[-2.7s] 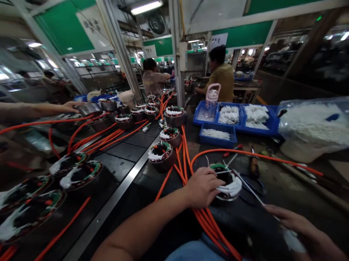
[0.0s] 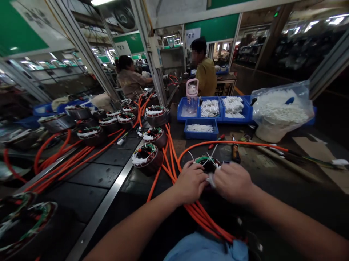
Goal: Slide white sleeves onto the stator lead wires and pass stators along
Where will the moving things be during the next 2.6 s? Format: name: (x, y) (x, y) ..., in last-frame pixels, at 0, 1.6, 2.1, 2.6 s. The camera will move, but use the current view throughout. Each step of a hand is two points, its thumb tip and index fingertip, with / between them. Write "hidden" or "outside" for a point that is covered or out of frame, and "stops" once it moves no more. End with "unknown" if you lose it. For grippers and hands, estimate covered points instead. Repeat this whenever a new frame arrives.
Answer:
left hand: (209, 182)/(210, 182) (219, 197)/(216, 179) (219, 195)/(215, 179) (218, 194)/(217, 179)
right hand: (213, 181)/(217, 185) (274, 121)/(288, 112) unknown

